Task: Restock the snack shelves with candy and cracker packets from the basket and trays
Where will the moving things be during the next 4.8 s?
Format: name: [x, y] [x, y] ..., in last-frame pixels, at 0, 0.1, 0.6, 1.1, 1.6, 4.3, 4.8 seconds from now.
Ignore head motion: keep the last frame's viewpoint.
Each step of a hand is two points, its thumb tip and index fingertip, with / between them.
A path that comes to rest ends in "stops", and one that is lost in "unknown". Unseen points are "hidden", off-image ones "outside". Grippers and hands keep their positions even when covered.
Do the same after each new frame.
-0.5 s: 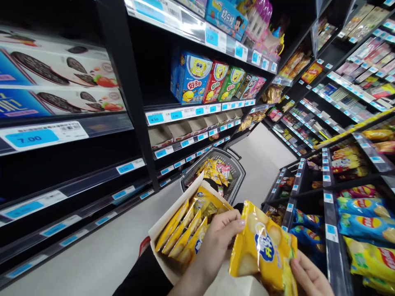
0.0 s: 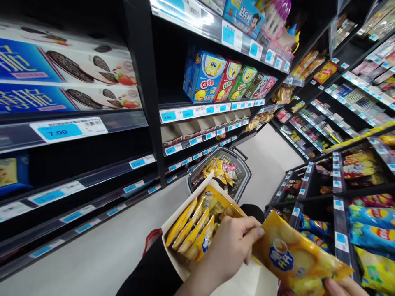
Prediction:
yellow snack packet: [296, 257] [293, 247] [285, 217] hidden hidden hidden hidden
yellow snack packet: hidden hidden [256, 242] [257, 249] [271, 258] [308, 261] [324, 270]
left hand: [263, 228]/[264, 246] [261, 226]/[269, 244] [240, 230]/[245, 208] [243, 236]/[255, 232] [262, 241]/[258, 251] [270, 240]/[264, 260] [275, 243]/[282, 271]

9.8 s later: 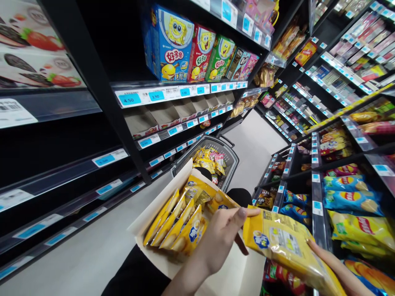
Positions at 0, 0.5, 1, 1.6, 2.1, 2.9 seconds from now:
yellow snack packet: [219, 203] [219, 203] [217, 201] [241, 214] [258, 226] [277, 242]
left hand: [251, 210]/[262, 222] [254, 222]/[261, 222] [222, 218]/[236, 201] [238, 224]/[247, 231] [232, 213]/[241, 221] [271, 252]/[277, 235]

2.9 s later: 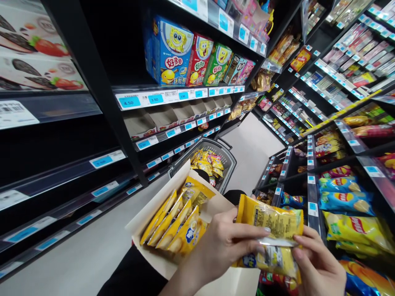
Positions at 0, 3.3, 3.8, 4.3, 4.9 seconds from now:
yellow snack packet: [270, 238] [279, 255] [280, 244] [288, 211] hidden
yellow snack packet: [188, 234] [188, 234] [188, 234] [188, 234] [179, 248]
left hand: [264, 249]/[270, 233] [250, 236]/[264, 236] [247, 220]/[240, 239] [231, 222]/[229, 218] [200, 230]/[206, 225]

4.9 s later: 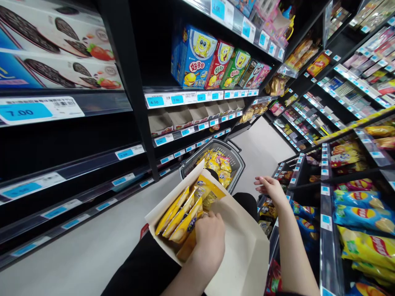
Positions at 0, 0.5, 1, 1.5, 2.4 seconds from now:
yellow snack packet: [190, 242] [210, 246] [268, 239] [293, 229] [298, 221]
left hand: [210, 227]/[215, 223] [216, 224]/[213, 224] [255, 231]/[258, 234] [293, 241]/[278, 194] [291, 218]/[281, 218]
right hand: [257, 175]/[255, 179] [277, 250]/[273, 246] unknown

